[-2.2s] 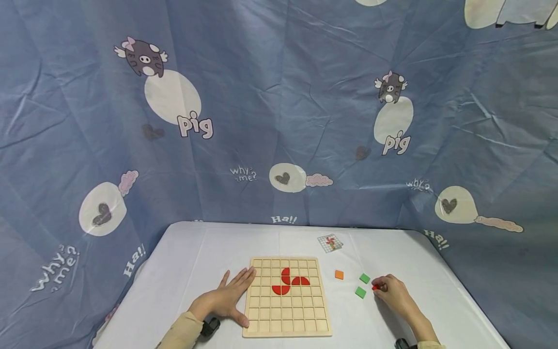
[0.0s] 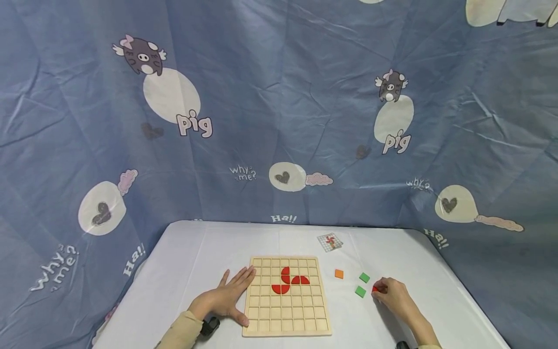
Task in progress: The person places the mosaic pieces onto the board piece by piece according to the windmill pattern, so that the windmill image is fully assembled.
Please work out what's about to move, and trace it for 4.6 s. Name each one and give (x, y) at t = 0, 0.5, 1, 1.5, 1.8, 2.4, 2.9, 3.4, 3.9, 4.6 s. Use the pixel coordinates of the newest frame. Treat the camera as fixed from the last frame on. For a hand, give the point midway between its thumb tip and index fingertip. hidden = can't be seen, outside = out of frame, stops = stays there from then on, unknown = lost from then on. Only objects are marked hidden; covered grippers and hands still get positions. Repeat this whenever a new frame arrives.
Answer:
red quarter-circle mosaic piece: (376, 289) (370, 285) (339, 283) (311, 286) (302, 290) (295, 290) stops
right hand: (368, 292) (361, 286) (331, 284) (302, 287) (294, 291) (287, 292) (287, 291) (287, 291) (292, 287) (336, 283)

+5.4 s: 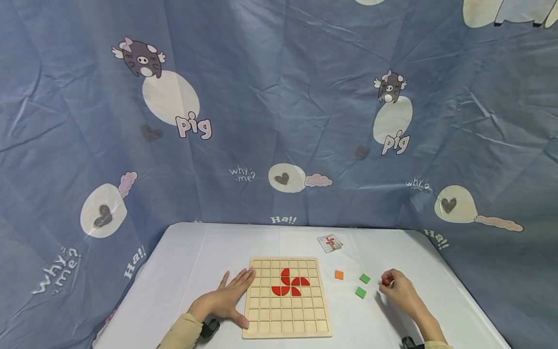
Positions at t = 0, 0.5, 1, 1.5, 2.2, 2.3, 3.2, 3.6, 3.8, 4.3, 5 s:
red quarter-circle mosaic piece: (385, 281) (386, 282) (386, 281) (385, 281) (386, 282) (386, 282) (346, 281) (319, 284) (310, 288) (298, 300) (296, 302)
right hand: (376, 283) (381, 285) (381, 284) (379, 284) (379, 284) (378, 284) (338, 282) (311, 286) (302, 290) (289, 301) (289, 301)

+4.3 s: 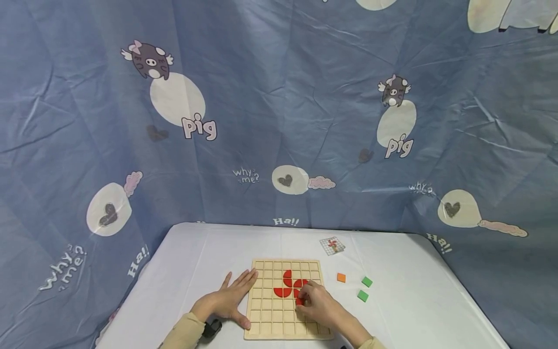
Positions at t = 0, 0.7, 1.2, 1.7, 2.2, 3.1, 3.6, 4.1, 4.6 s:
right hand: (291, 303) (291, 303) (291, 303) (293, 302) (314, 289) (361, 280) stops

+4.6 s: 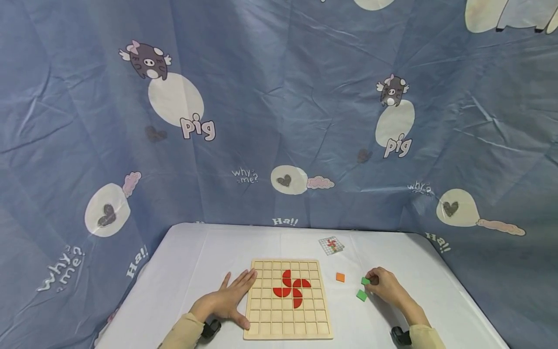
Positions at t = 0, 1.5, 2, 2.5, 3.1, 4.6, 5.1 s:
green square mosaic piece: (365, 282) (291, 299) (287, 303) stops
right hand: (361, 283) (286, 300) (281, 305) (281, 305) (281, 303) (291, 290) (325, 271)

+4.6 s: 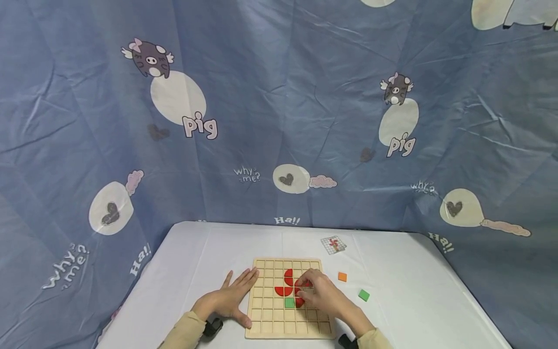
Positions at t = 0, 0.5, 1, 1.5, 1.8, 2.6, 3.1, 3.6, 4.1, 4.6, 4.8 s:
orange square mosaic piece: (342, 276) (342, 276) (342, 276) (342, 275) (342, 276) (336, 275) (312, 286) (292, 306) (289, 314) stops
right hand: (293, 289) (327, 271) (336, 274) (336, 277) (336, 277) (329, 276) (307, 287) (286, 306) (284, 315) stops

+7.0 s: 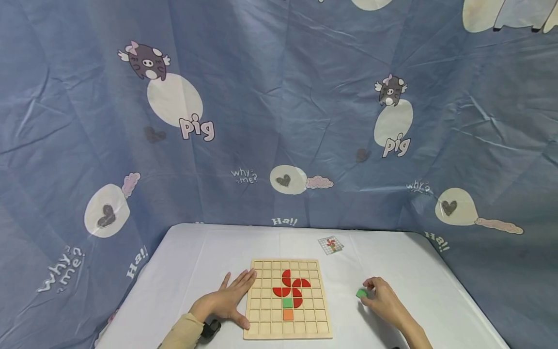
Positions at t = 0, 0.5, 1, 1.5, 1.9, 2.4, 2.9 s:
green square mosaic piece: (362, 294) (361, 293) (359, 294) (334, 297) (303, 310) (289, 319) (288, 325)
right hand: (356, 293) (356, 296) (354, 296) (329, 299) (298, 311) (284, 322) (282, 328)

